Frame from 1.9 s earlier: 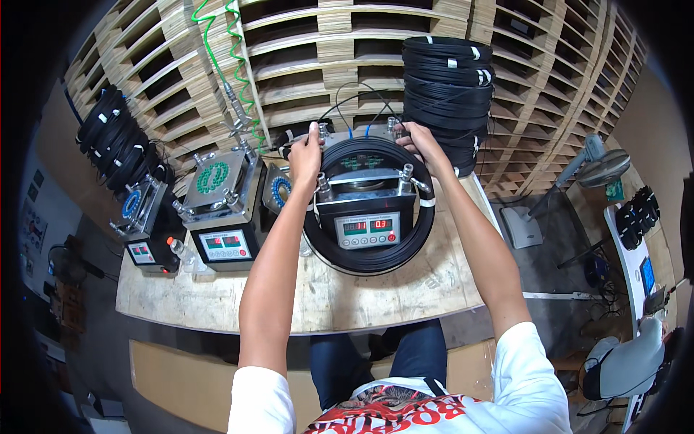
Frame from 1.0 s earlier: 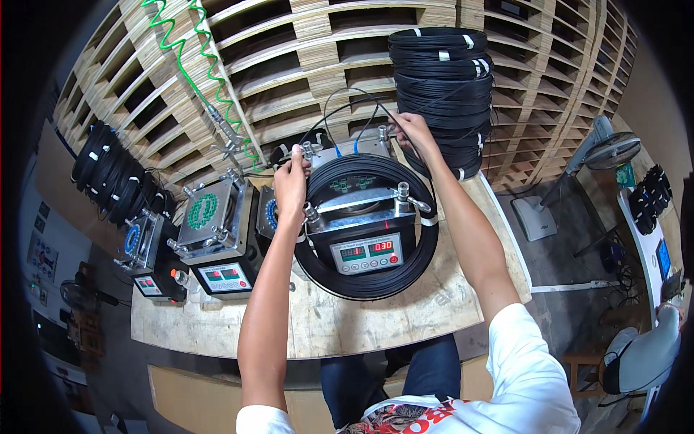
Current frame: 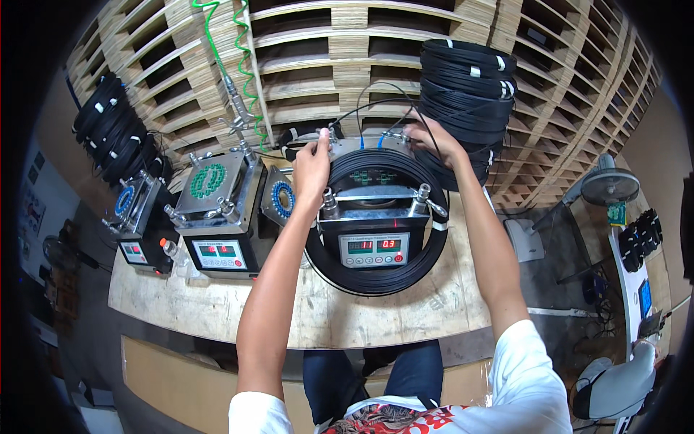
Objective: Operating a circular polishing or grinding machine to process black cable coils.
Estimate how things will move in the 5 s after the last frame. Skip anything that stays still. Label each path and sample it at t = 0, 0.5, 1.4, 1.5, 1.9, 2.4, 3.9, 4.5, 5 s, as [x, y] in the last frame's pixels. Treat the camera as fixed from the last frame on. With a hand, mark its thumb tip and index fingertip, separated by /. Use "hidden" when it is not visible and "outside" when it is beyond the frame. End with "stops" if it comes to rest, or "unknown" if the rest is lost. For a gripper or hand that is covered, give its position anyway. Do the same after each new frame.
left hand: [326, 131]/[327, 152] [310, 129]/[306, 125] [332, 119]/[337, 124] [334, 119]/[340, 126] [325, 122]/[345, 137] [326, 203]/[322, 188] [358, 204]/[326, 168] [356, 205]/[320, 174] [355, 207]/[318, 176]
right hand: [414, 128]/[405, 117] [418, 142]/[418, 136] [411, 148]/[416, 142] [411, 147]/[416, 141] [415, 145]/[418, 141] [414, 141]/[419, 134] [436, 200]/[441, 202] [411, 214]/[419, 215] [392, 192]/[396, 193]

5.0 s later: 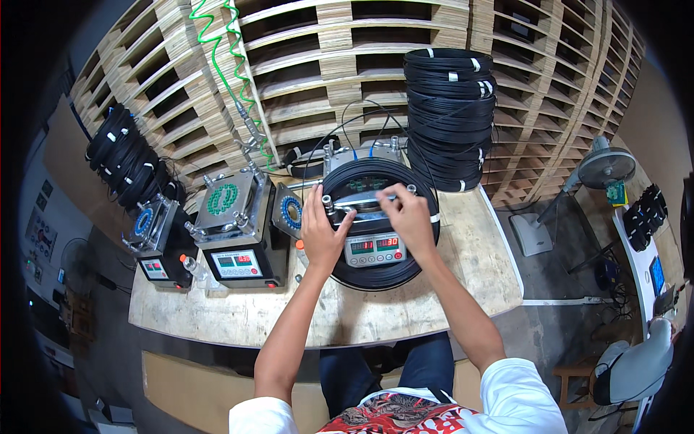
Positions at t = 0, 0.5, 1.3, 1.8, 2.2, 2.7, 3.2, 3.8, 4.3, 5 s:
left hand: [352, 212]/[318, 188] [358, 212]/[323, 187] [338, 190]/[322, 170] [354, 162]/[353, 155] [354, 160]/[351, 155] [357, 149]/[356, 147] [282, 154]/[288, 150] [298, 242]/[304, 221] [301, 224]/[299, 212] [321, 228]/[306, 209]
right hand: [382, 196]/[386, 197] [378, 157]/[377, 153] [378, 149]/[384, 148] [383, 149]/[382, 147] [382, 149]/[383, 148] [391, 145]/[391, 142] [442, 154]/[442, 147] [438, 208]/[442, 183] [441, 194]/[437, 185] [431, 205]/[433, 187]

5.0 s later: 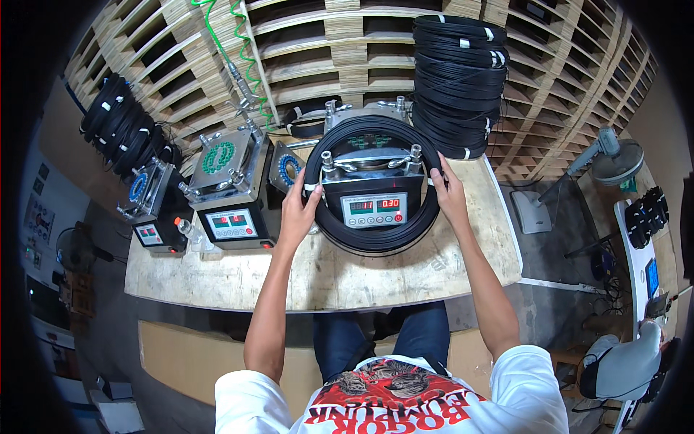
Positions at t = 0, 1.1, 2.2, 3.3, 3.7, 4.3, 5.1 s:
black cable coil with blue connectors: [372, 183] [374, 306] [372, 305] [374, 299] stops
square metal polishing fixture plate: [370, 141] [370, 141] [370, 141] [365, 134] [363, 110] [341, 102] [330, 95]
left hand: [319, 187]/[304, 168] [328, 301]/[321, 279] [328, 290]/[317, 288] [333, 135]/[328, 134] [345, 127]/[331, 112] [326, 132]/[325, 128] [316, 135]/[322, 128]
right hand: [435, 169]/[438, 152] [419, 291]/[427, 277] [414, 282]/[418, 270] [402, 128]/[404, 138] [396, 96]/[399, 105] [349, 77]/[352, 85] [400, 119]/[394, 112]

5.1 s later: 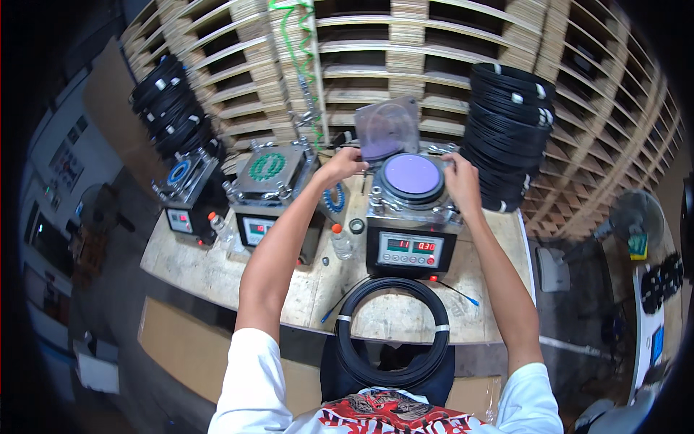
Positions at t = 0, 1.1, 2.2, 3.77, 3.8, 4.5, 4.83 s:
metal air gun with green hose: [307, 103] [331, 96] [462, 148] [423, 149] [423, 147] [462, 136] [461, 144]
left hand: [367, 165]/[373, 160] [335, 69]/[346, 62] [363, 149]/[347, 135] [373, 138]/[351, 115] [375, 138]/[352, 113] [400, 154]/[390, 120] [398, 154]/[398, 127]
right hand: [450, 166]/[445, 158] [450, 157]/[451, 145] [447, 159]/[442, 139] [407, 140]/[407, 125] [409, 137]/[409, 122] [446, 134]/[444, 127] [447, 146]/[443, 138]

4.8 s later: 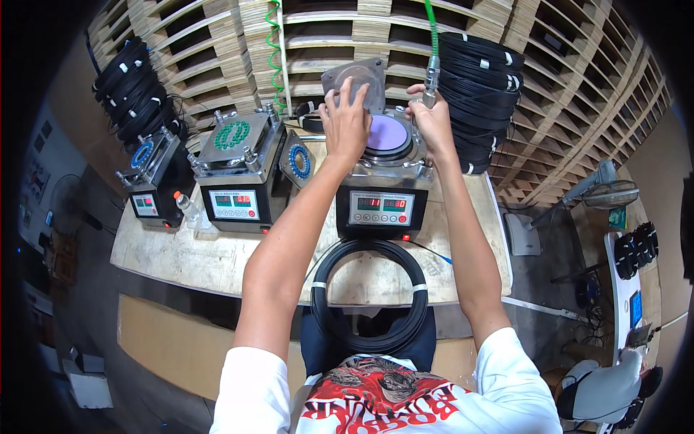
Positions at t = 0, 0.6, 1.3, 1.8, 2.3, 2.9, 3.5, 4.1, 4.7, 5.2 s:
metal air gun with green hose: [428, 98] [466, 123] [462, 123] [425, 141] [424, 140] [442, 130] [477, 114] [478, 98] [310, 40] [247, 55]
purple polishing film disc: [383, 133] [390, 134] [381, 111] [354, 109] [353, 112] [363, 114] [377, 135] stops
left hand: [364, 114]/[363, 87] [382, 152]/[386, 140] [374, 133]/[387, 115] [360, 135]/[354, 108] [361, 139]/[357, 112] [372, 143]/[371, 116] [381, 154]/[387, 142] [382, 141]/[388, 137] [333, 29]/[339, 25] [256, 45]/[251, 39]
right hand: [414, 103]/[409, 95] [432, 121]/[429, 113] [420, 118]/[417, 111] [393, 131]/[389, 127] [397, 132]/[398, 129] [401, 126]/[401, 124] [443, 102]/[440, 92] [433, 101]/[424, 94] [400, 115]/[392, 116] [421, 136]/[409, 119]

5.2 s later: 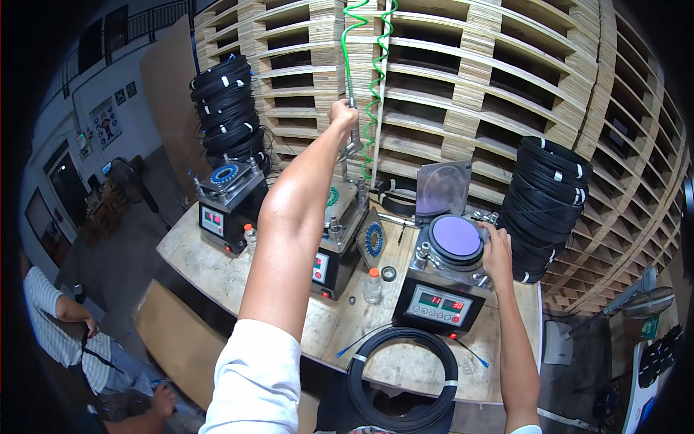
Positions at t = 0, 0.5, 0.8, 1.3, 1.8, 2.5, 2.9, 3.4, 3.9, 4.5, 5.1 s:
metal air gun with green hose: [354, 130] [361, 157] [383, 167] stops
clear plastic bottle with orange cap: [373, 286] [373, 286] [373, 286] [371, 278] [446, 208] [489, 237] [467, 237] [476, 219] [473, 238] [491, 218] [386, 230]
left hand: [356, 113]/[352, 106] [370, 137]/[364, 121] [391, 240]/[388, 215] [383, 278]/[371, 262] [464, 193]/[453, 185] [424, 211]/[423, 190] [422, 214]/[421, 191] [424, 217]/[422, 192] [423, 217]/[421, 195] [481, 198]/[485, 200] [393, 215]/[383, 203]
right hand: [489, 243]/[482, 226] [491, 244]/[482, 226] [490, 238]/[480, 221] [488, 239]/[480, 223] [458, 238]/[464, 214] [493, 250]/[493, 224] [481, 246]/[471, 222] [483, 226]/[481, 206] [478, 250]/[481, 229] [494, 223]/[487, 210] [487, 225]/[484, 217]

